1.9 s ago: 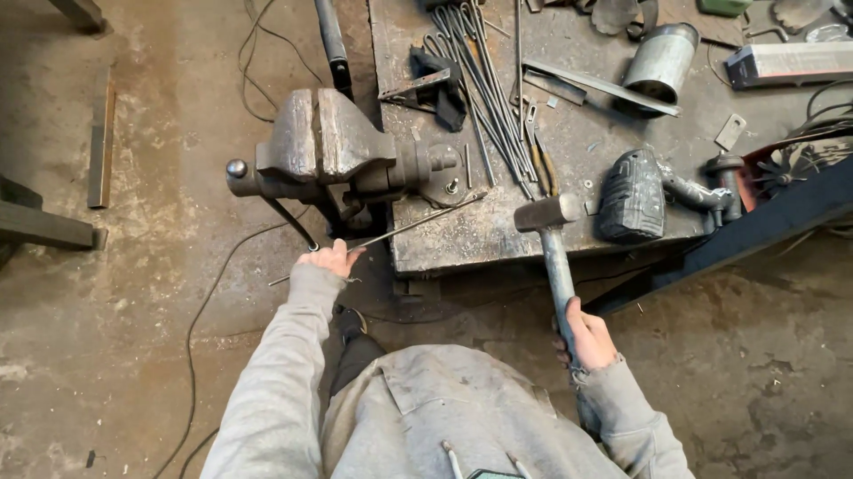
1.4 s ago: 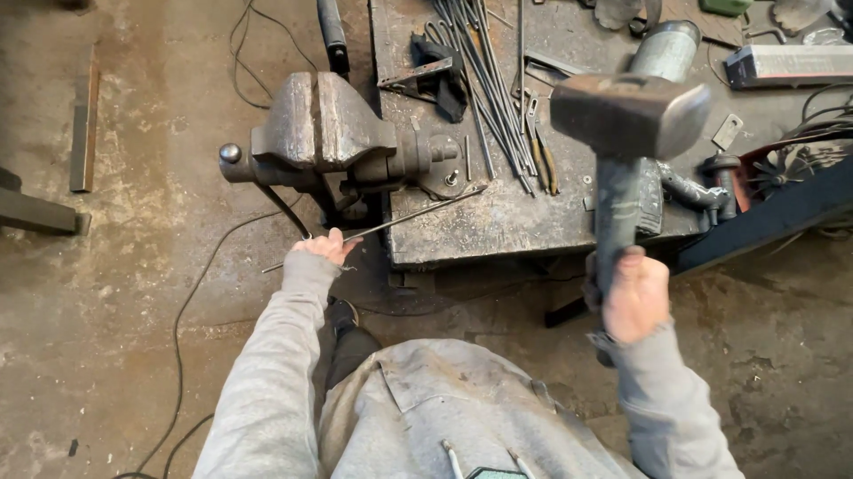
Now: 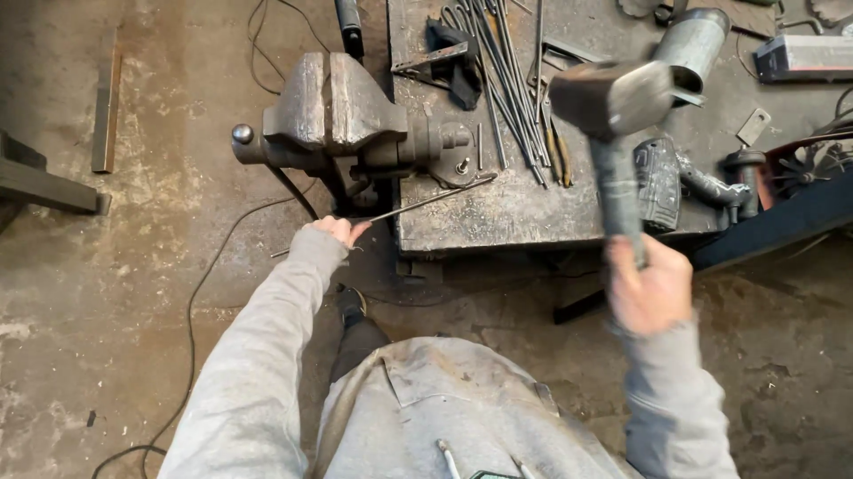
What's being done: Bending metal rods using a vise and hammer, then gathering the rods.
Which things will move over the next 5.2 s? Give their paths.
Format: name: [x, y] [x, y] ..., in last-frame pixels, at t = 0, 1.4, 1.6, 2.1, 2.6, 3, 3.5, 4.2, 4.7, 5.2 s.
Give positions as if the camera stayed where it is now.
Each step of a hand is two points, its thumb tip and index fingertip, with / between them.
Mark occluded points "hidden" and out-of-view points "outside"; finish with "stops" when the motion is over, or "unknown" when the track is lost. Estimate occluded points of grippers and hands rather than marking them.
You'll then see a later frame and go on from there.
steel hammer: [614, 166] [518, 214] [545, 208] [541, 240] [548, 225] [607, 155] [494, 227] [571, 167] [484, 224] [527, 205]
right hand: [616, 236]/[608, 251] [532, 247]/[533, 277] [562, 248]/[559, 276] [540, 278]/[540, 287] [566, 255]/[556, 287] [613, 218]/[590, 248] [515, 255]/[520, 281] [588, 208]/[574, 247] [507, 255]/[518, 273] [551, 245]/[550, 274]

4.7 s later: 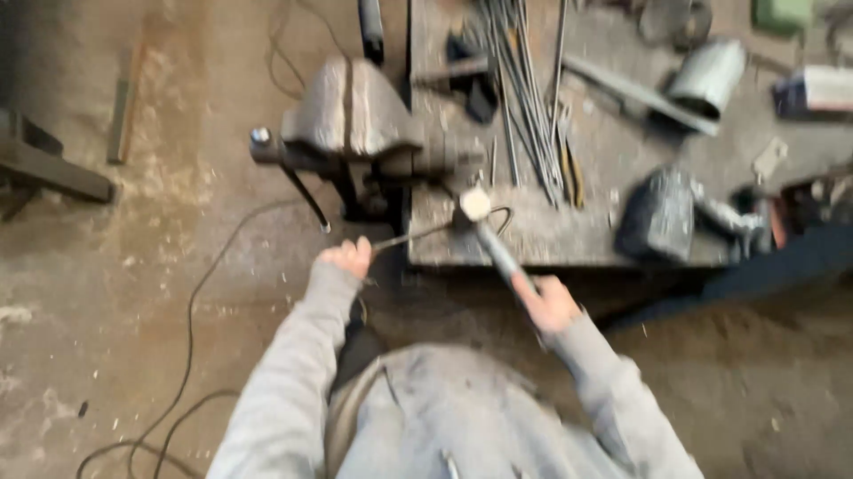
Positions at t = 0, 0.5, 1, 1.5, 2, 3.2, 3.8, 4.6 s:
steel hammer: [494, 246] [540, 231] [544, 218] [597, 193] [625, 203] [622, 203] [596, 223] [524, 277]
single looped metal rod: [416, 236] [402, 233] [403, 232] [395, 238] [399, 232] [396, 232] [401, 231] [406, 240]
left hand: [365, 242]/[362, 238] [378, 248]/[353, 256] [380, 246]/[354, 254] [372, 250]/[345, 258] [371, 251]/[344, 258] [370, 245]/[342, 252] [379, 233]/[352, 241] [383, 260]/[358, 265]
right hand: [516, 279]/[526, 298] [561, 274]/[559, 302] [548, 260]/[544, 290] [593, 249]/[581, 285] [624, 260]/[605, 295] [634, 251]/[610, 284] [609, 262]/[589, 293] [537, 311]/[537, 336]

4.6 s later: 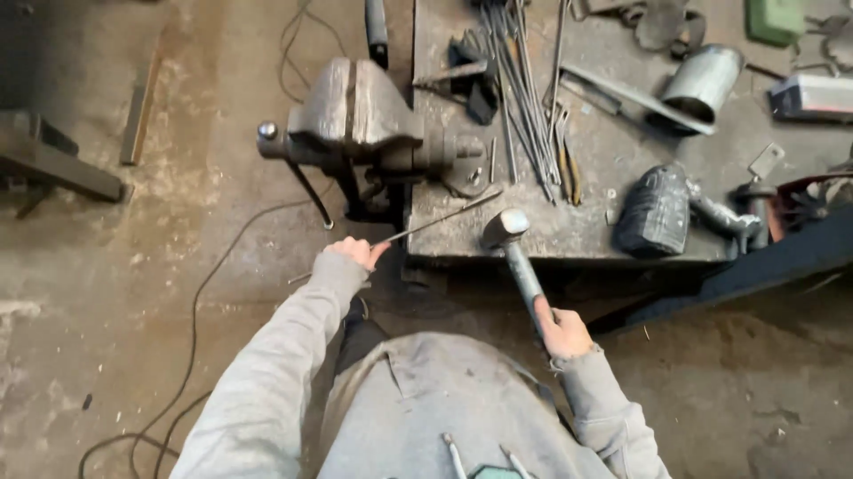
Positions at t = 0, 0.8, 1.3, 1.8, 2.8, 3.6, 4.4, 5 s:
steel hammer: [522, 269] [515, 242] [544, 244] [515, 240] [543, 347] [605, 175] [606, 109] [606, 109]
bundle of looped metal rods: [520, 98] [520, 98] [520, 98] [520, 98] [520, 98] [520, 98] [514, 86] [512, 81]
left hand: [384, 252]/[360, 257] [389, 237]/[364, 246] [390, 250]/[364, 257] [393, 254]/[367, 262] [498, 248]/[479, 229] [406, 259]/[396, 255] [414, 309]/[406, 311] [394, 311]/[385, 311]
right hand: [535, 302]/[535, 327] [529, 274]/[534, 297] [560, 284]/[550, 312] [520, 292]/[522, 274] [547, 374]/[549, 390] [606, 222]/[630, 226] [506, 84]/[542, 73] [495, 107]/[536, 74]

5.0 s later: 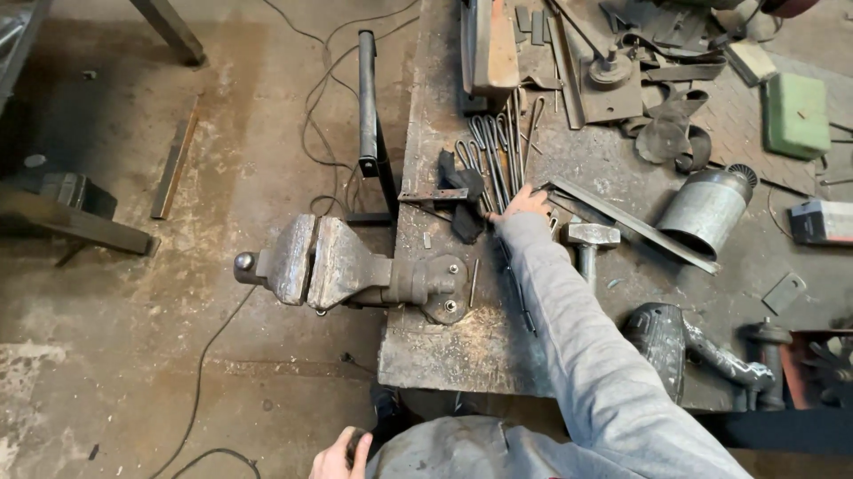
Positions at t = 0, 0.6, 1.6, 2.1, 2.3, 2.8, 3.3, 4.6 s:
bundle of looped metal rods: [504, 200] [507, 203] [515, 247] [519, 294] [517, 295] [530, 307] [569, 285] [534, 257]
left hand: [367, 438]/[359, 434] [348, 419]/[347, 416] [447, 444]/[443, 428] [535, 475]/[547, 459] outside/[555, 465] [519, 402]/[529, 404] [598, 335]/[596, 348] [578, 297]/[581, 259]
right hand: [487, 222]/[529, 192] [493, 234]/[526, 224] [501, 321]/[529, 315] [506, 383]/[540, 375] [510, 384]/[545, 369] [529, 409]/[546, 391] [542, 422]/[571, 401] [491, 275]/[514, 248]

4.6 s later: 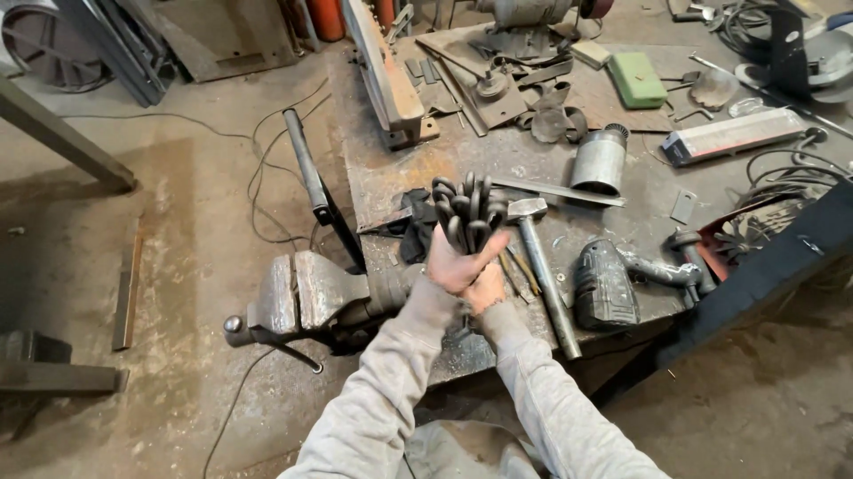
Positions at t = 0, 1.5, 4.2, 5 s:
bundle of looped metal rods: [471, 229] outside outside outside
left hand: [502, 234]/[495, 206] outside outside outside
right hand: [447, 264]/[459, 237] outside outside outside

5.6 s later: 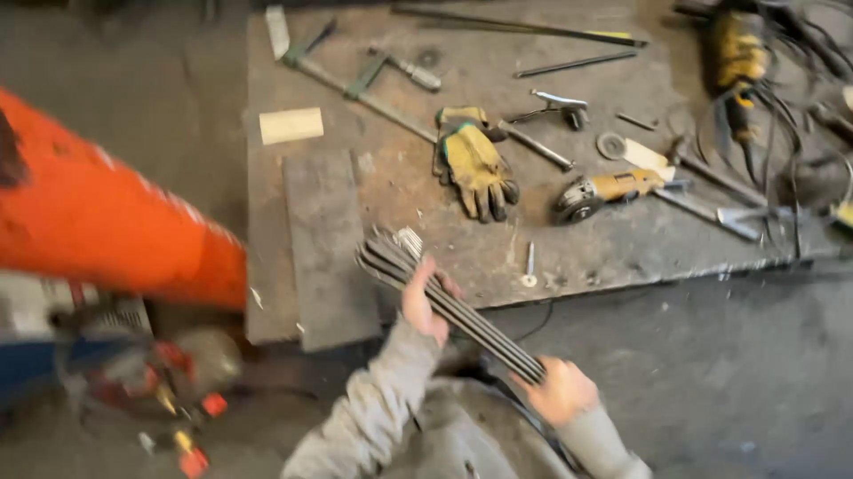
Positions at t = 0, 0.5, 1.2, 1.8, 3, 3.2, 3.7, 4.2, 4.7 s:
bundle of looped metal rods: [448, 303] [421, 191] [421, 179] [421, 179] hidden hidden hidden hidden hidden
left hand: [430, 260]/[438, 277] [430, 309]/[434, 316] [468, 297]/[448, 269] [476, 242]/[457, 221] outside outside outside outside outside
right hand: [514, 376]/[532, 371] [464, 260]/[478, 215] [473, 257]/[499, 217] [552, 305]/[575, 273] outside outside outside outside outside

